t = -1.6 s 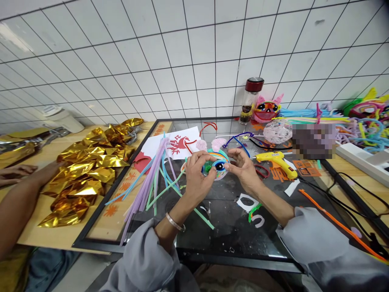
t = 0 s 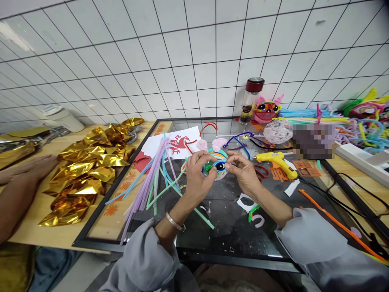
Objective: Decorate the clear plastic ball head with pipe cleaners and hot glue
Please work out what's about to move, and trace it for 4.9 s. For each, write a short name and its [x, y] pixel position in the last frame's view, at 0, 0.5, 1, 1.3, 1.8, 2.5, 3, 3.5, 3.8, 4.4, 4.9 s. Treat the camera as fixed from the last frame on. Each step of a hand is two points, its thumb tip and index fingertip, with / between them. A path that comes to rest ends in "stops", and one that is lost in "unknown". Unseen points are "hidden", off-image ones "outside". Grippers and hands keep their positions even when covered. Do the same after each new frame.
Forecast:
right hand: [224, 166]/[228, 164] [225, 166]/[229, 164] [226, 166]/[228, 163] [226, 166]/[229, 163] [226, 166]/[229, 163] [226, 166]/[230, 163] [231, 160]/[230, 162] [227, 166]/[231, 162] stops

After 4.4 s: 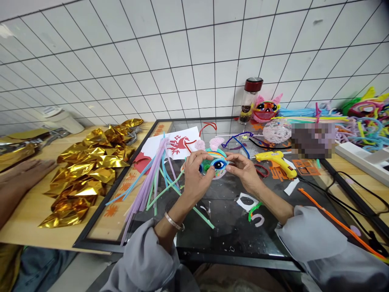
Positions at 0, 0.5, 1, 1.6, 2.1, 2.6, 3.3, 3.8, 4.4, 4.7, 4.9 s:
clear plastic ball head with blue eyes and pink ears: [214, 164] [214, 164] [214, 163] [217, 163] [219, 161] [219, 159] [217, 158] [221, 155] stops
left hand: [210, 167]/[212, 160] [210, 167]/[213, 160] [211, 166]/[212, 161] [213, 164]/[212, 157] [204, 157]/[200, 152] [222, 171]/[206, 149] [223, 168]/[210, 152] [224, 167]/[210, 143] stops
right hand: [226, 167]/[228, 161] [225, 166]/[227, 162] [225, 165]/[226, 162] [222, 172]/[229, 152] [220, 172]/[227, 150] [223, 171]/[228, 150] [234, 158]/[234, 148] stops

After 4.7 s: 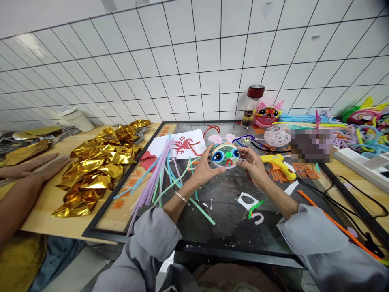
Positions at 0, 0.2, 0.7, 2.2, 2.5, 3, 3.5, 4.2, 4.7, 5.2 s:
right hand: [236, 162]/[238, 150] [236, 162]/[238, 150] [237, 161]/[238, 150] [238, 163]/[236, 155] [238, 163]/[236, 152] [238, 162]/[236, 152] [238, 164]/[236, 150] [245, 164]/[242, 154] stops

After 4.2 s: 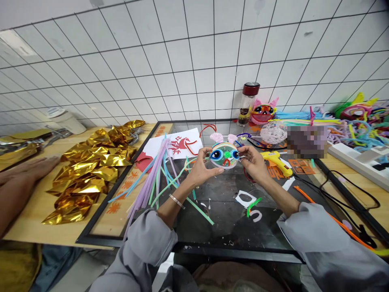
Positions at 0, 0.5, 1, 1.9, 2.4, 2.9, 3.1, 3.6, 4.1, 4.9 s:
left hand: [223, 170]/[212, 151] [223, 170]/[213, 147] [222, 167]/[215, 148] [213, 157]/[213, 150] [209, 153]/[212, 149] [210, 153]/[212, 148] [209, 153]/[212, 148] [209, 153]/[212, 149] [212, 156]/[211, 152] [214, 158]/[211, 150]

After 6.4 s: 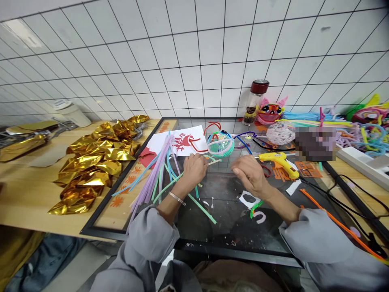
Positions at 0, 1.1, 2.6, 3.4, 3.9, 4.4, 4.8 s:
clear plastic ball head with blue eyes and pink ears: [221, 144] [221, 144] [223, 160] [223, 161] [222, 162] [221, 162] [225, 163]
red-handled scissors: [266, 171] [266, 171] [254, 171] [252, 138] [240, 153] [239, 158] [241, 156]
left hand: [206, 165]/[206, 166] [200, 156]/[201, 149] [224, 156]/[221, 143] [224, 157]/[218, 145] [223, 156]/[218, 146] stops
right hand: [235, 171]/[232, 174] [233, 168]/[228, 165] [253, 162]/[255, 159] [253, 147]/[251, 143] [237, 158]/[236, 157] [244, 163]/[234, 159] [240, 164]/[234, 164]

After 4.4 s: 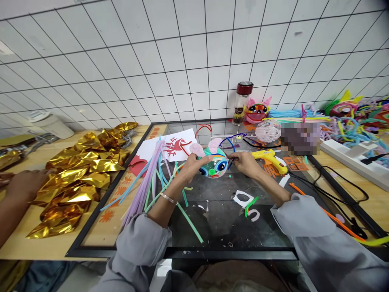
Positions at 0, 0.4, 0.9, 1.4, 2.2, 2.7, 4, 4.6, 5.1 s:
clear plastic ball head with blue eyes and pink ears: [213, 164] [216, 165] [217, 164] [217, 165] [217, 165] hidden [217, 163] [215, 156] [219, 152]
red-handled scissors: [231, 158] [233, 156] [230, 141] [224, 137] [245, 169] hidden hidden hidden hidden
bent dark blue pipe cleaner: [230, 144] [230, 144] [233, 151] [234, 155] [242, 138] stops
right hand: [236, 162]/[226, 160] [232, 164]/[226, 165] [230, 143]/[225, 143] [226, 135]/[228, 137] [236, 154]/[233, 150] [233, 164]/[233, 159] [229, 162]/[226, 159] [230, 156]/[227, 159] [232, 153]/[232, 158]

